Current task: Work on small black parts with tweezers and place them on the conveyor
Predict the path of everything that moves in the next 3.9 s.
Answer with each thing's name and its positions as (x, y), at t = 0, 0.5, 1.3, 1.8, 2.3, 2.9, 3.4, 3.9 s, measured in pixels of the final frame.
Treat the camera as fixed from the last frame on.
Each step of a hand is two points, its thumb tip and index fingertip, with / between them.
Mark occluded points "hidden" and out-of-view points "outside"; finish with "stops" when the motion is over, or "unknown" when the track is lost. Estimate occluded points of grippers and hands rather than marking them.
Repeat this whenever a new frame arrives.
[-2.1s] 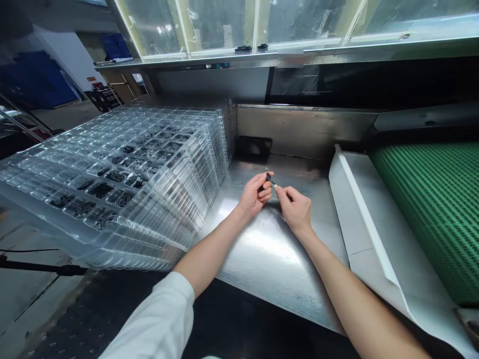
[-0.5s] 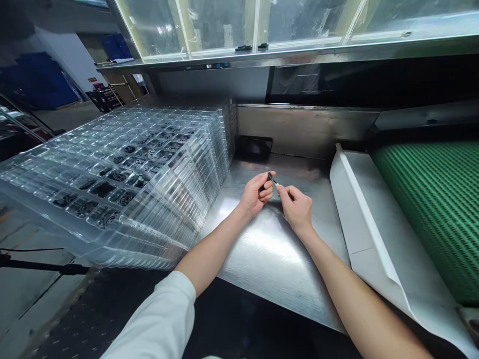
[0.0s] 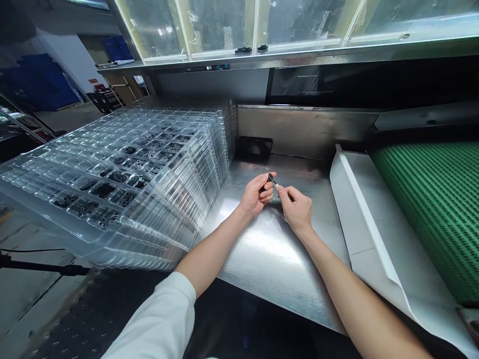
small craft knife with cream handle: (279, 186) (285, 184) (289, 181) (296, 179) stops
small black plastic part: (269, 179) (278, 186) (280, 187) (279, 186) (280, 187) hidden hidden hidden
left hand: (270, 174)/(275, 174) (281, 183)/(283, 185) (285, 187)/(284, 186) (284, 191)/(283, 184) (287, 190)/(282, 185) (277, 182)/(273, 185) (274, 177)/(266, 193) (288, 210)/(259, 220)
right hand: (280, 186)/(282, 200) (282, 185)/(281, 192) (284, 186)/(283, 194) (289, 184)/(288, 193) (289, 185)/(289, 194) (286, 185)/(288, 191) (290, 185)/(291, 192) (288, 187)/(287, 191)

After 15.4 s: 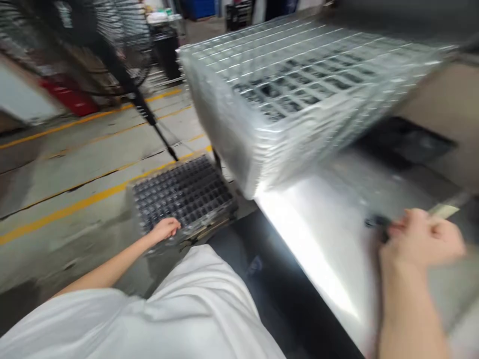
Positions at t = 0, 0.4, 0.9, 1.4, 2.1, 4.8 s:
small craft knife with cream handle: (443, 211) (458, 212) outside outside (461, 211) outside
small black plastic part: (372, 222) (372, 222) hidden hidden (426, 212) (444, 213)
left hand: (184, 223)/(179, 228) (282, 282)/(280, 283) (421, 236)/(406, 225) (410, 227)/(402, 225) (444, 214)/(437, 211) (458, 216)/(452, 215)
right hand: (405, 208)/(402, 214) (432, 211)/(415, 219) outside/(437, 227) (470, 219)/(435, 226) (452, 212)/(423, 216) (458, 212)/(437, 216)

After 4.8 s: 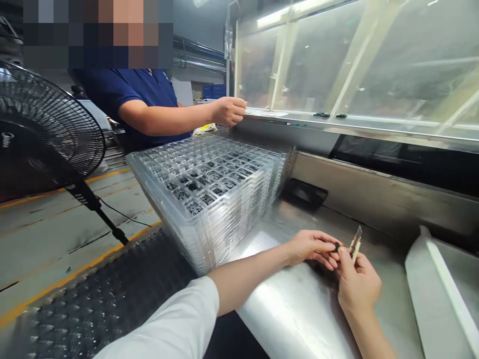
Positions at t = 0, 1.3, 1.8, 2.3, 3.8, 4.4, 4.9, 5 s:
small craft knife with cream handle: (356, 245) (339, 249) (339, 249) (337, 250) (356, 253) (361, 255) (354, 254) (353, 254)
small black plastic part: (337, 247) (331, 233) (330, 232) (329, 232) (336, 247) (332, 262) (322, 304) (301, 264)
left hand: (339, 249)/(341, 247) (334, 234)/(333, 229) (333, 233)/(332, 228) (331, 233)/(332, 228) (339, 252)/(342, 246) (338, 238)/(326, 239) (348, 329)/(343, 326) (325, 350)/(321, 328)
right hand: (338, 246)/(337, 250) (340, 247)/(339, 266) (338, 247)/(337, 265) (338, 248)/(339, 266) (337, 250)/(338, 255) (342, 252)/(341, 253) unknown

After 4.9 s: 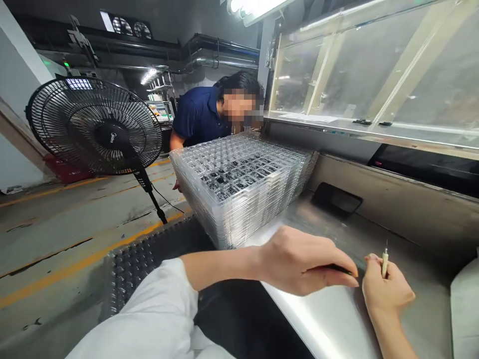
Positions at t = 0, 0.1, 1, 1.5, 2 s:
small black plastic part: (343, 269) (328, 243) (271, 138) (279, 150) hidden
left hand: (360, 282)/(357, 286) (341, 275)/(340, 272) (267, 141)/(270, 139) (276, 154)/(280, 154) (287, 156)/(290, 154)

